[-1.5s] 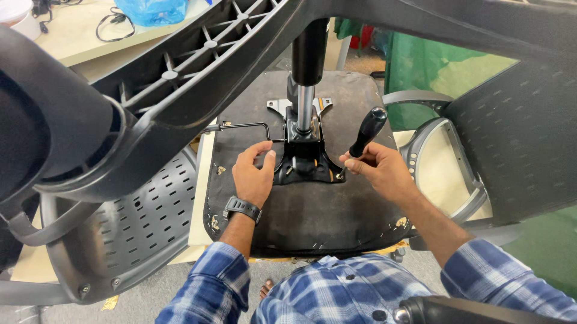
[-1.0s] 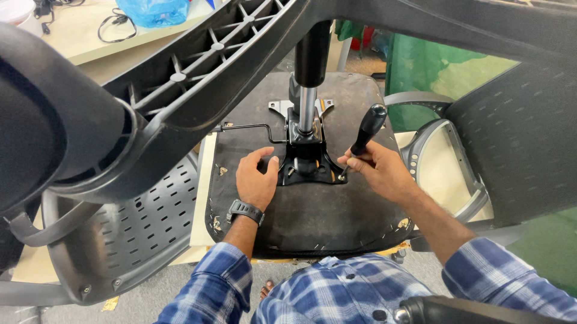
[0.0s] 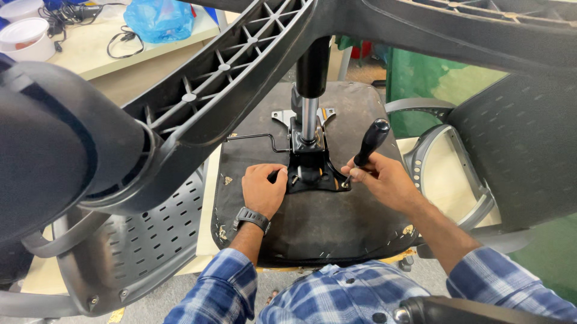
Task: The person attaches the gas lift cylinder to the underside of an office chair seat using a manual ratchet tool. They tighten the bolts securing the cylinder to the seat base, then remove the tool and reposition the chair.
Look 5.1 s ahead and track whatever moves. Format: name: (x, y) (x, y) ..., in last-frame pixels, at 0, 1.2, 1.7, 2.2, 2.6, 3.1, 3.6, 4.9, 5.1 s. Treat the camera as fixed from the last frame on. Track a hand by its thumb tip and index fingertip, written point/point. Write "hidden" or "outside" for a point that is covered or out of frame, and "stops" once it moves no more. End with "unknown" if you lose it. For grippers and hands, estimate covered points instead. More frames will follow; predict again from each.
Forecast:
black-handled screwdriver: (367, 149) (388, 165) (369, 162) (373, 156) (386, 161) (366, 149) (363, 147) (364, 152) (359, 148)
left hand: (284, 170)/(283, 169) (291, 169)/(287, 171) (291, 171)/(289, 172) (293, 173)/(290, 175) (292, 171)/(289, 174) (291, 172)/(289, 173) (317, 169)/(312, 164) (374, 166)/(368, 157) (368, 165)/(363, 155)
right hand: (353, 170)/(349, 165) (359, 178)/(356, 171) (357, 181)/(354, 177) (355, 178)/(357, 175) (360, 180)/(355, 175) (349, 175)/(352, 175) (345, 175)/(360, 177) (355, 178)/(359, 173) (351, 178)/(354, 168)

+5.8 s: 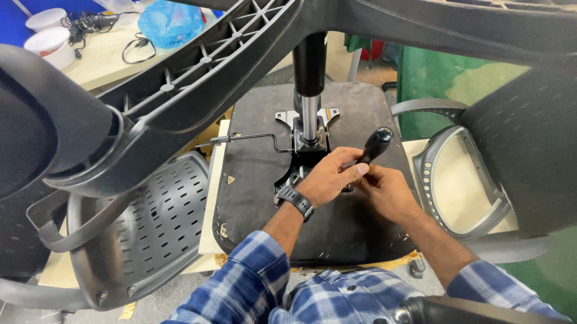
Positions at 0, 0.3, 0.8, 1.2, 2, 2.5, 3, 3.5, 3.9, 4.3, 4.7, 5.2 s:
black-handled screwdriver: (370, 153) (365, 150) (365, 146) (360, 150) (356, 154) (356, 151) (361, 150) (357, 149) (363, 147) (361, 148) (365, 148) (366, 151)
left hand: (365, 168)/(367, 158) (368, 169)/(362, 150) (362, 162)/(365, 150) (351, 159)/(355, 149) (293, 162)/(289, 167) stops
right hand: (356, 179)/(354, 176) (352, 177)/(353, 174) (383, 163)/(382, 126) (363, 143)/(362, 122) (358, 155)/(361, 126) (361, 155)/(359, 122) (357, 150)/(369, 119) (356, 147)/(357, 118) (357, 144)/(370, 117) (362, 153)/(367, 119) (360, 152)/(374, 120) (366, 149)/(376, 121)

